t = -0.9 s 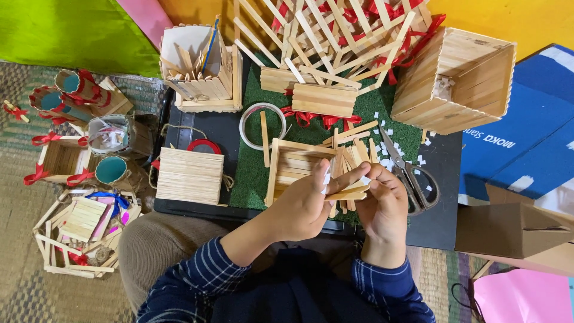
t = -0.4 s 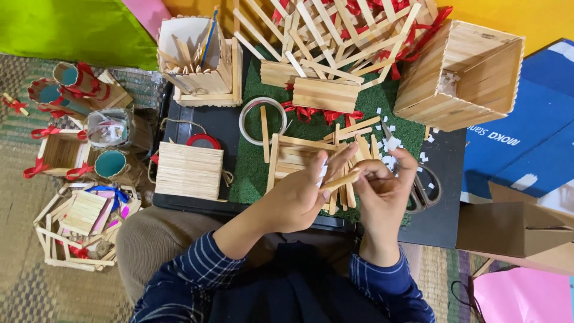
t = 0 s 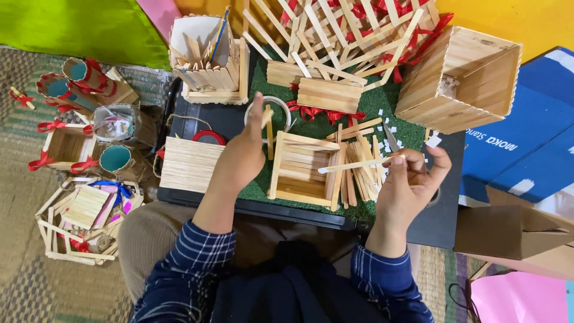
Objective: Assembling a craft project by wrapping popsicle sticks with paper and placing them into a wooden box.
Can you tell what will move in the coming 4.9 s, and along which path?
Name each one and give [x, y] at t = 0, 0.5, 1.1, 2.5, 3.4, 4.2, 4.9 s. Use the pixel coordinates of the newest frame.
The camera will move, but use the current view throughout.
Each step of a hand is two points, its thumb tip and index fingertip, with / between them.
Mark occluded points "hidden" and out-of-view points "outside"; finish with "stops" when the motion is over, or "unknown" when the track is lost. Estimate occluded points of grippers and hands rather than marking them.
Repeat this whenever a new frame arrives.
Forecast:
popsicle stick with white-taped ends: [357, 165] [348, 136] [302, 137] [305, 135] [302, 133] [308, 135] [316, 138]
small bunch of plain popsicle sticks: [265, 118] [256, 149] stops
left hand: [255, 143]/[256, 94] [309, 149]/[241, 102] [317, 140]/[276, 98] [320, 139]/[275, 96] [322, 137]/[290, 98] [326, 140]/[301, 102] [330, 146]/[314, 107]
right hand: [398, 156]/[436, 149] [387, 148]/[427, 139] [349, 153]/[349, 157] [344, 144]/[350, 136] [339, 144]/[337, 134] [336, 149]/[334, 145] [336, 152]/[335, 150]

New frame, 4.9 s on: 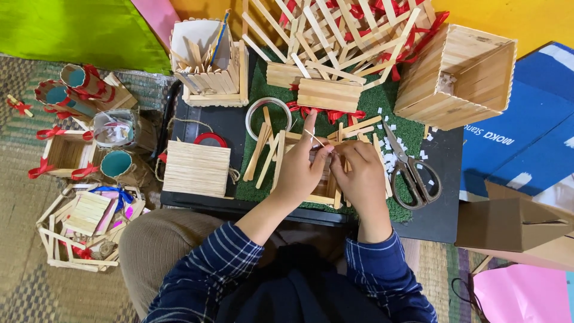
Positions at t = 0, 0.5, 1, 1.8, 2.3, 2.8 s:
left hand: [331, 147]/[313, 110] [330, 148]/[313, 110] [329, 146]/[306, 107] [328, 143]/[302, 104] [329, 145]/[310, 103] [328, 151]/[312, 114]
right hand: [337, 154]/[335, 151] [337, 155]/[335, 153] [335, 156]/[334, 153] [333, 156]/[332, 155] [334, 157]/[331, 157] [332, 165]/[334, 159]

